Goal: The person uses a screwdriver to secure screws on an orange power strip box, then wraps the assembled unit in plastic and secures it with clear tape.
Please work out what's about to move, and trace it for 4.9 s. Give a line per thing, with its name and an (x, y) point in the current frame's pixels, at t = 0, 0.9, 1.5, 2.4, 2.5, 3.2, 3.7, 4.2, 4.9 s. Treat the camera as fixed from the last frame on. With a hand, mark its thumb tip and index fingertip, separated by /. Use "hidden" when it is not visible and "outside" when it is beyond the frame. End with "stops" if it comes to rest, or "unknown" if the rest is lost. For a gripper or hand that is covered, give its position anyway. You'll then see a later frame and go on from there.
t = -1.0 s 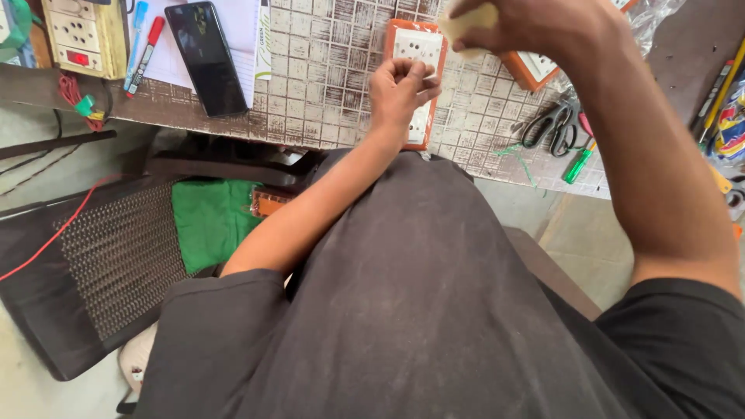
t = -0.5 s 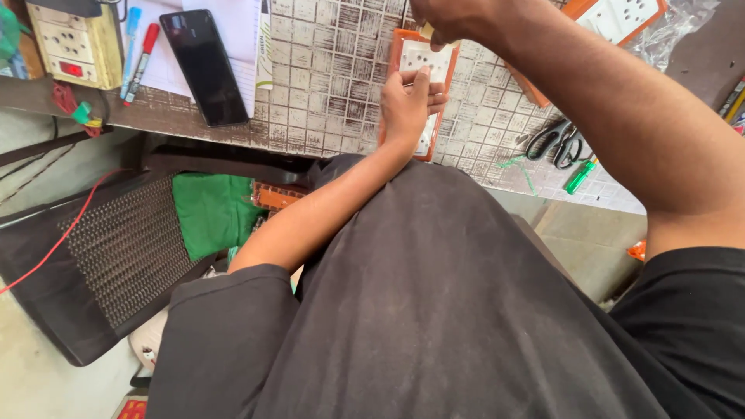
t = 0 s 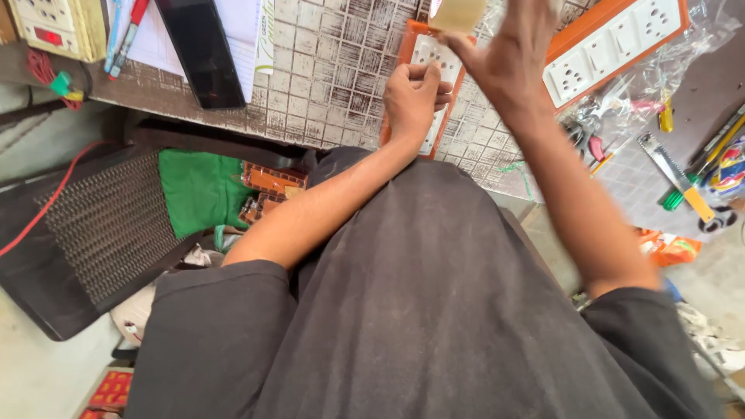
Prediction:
orange power strip in clear plastic wrap: (424, 88) (427, 108) (455, 132) (436, 163) (436, 165) (427, 176) (437, 173) (459, 175) (458, 167)
roll of clear tape: (458, 14) (454, 26) (492, 183) (490, 189) (488, 191) (485, 186) (501, 161) (487, 113) (462, 102)
left hand: (435, 64)/(432, 73) (458, 68)/(422, 34) (439, 176)/(436, 151) (442, 151)/(438, 142) (445, 148)/(437, 134) (446, 155)/(440, 146) (443, 179)/(438, 147) (441, 178)/(432, 145) (437, 184)/(467, 141)
right hand: (444, 48)/outside (472, 52)/(472, 44) (511, 228)/(524, 134) (483, 165)/(515, 146) (476, 173)/(513, 149) (468, 156)/(503, 149) (482, 135)/(507, 129) (483, 88)/(497, 77) (460, 86)/(471, 77)

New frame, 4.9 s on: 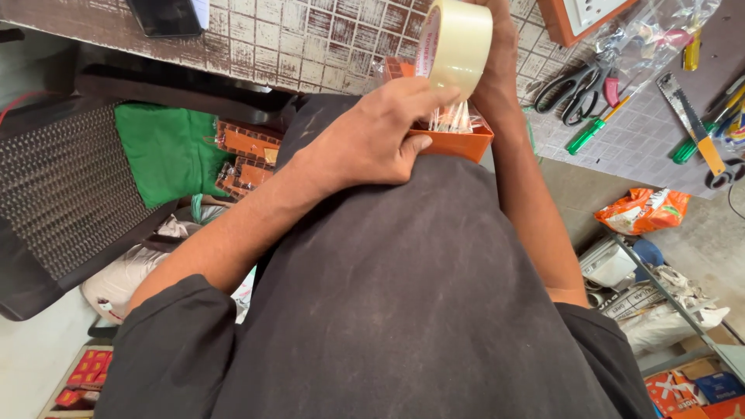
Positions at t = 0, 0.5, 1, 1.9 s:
roll of clear tape: (454, 47) (455, 62) (479, 50) (468, 58)
left hand: (422, 144)/(458, 92) (423, 158)/(464, 126) (459, 115)/(426, 34) (436, 111)/(453, 48)
right hand: (452, 27)/(465, 15) (459, 36)/(467, 18) (491, 32)/outside (567, 68)/(586, 60)

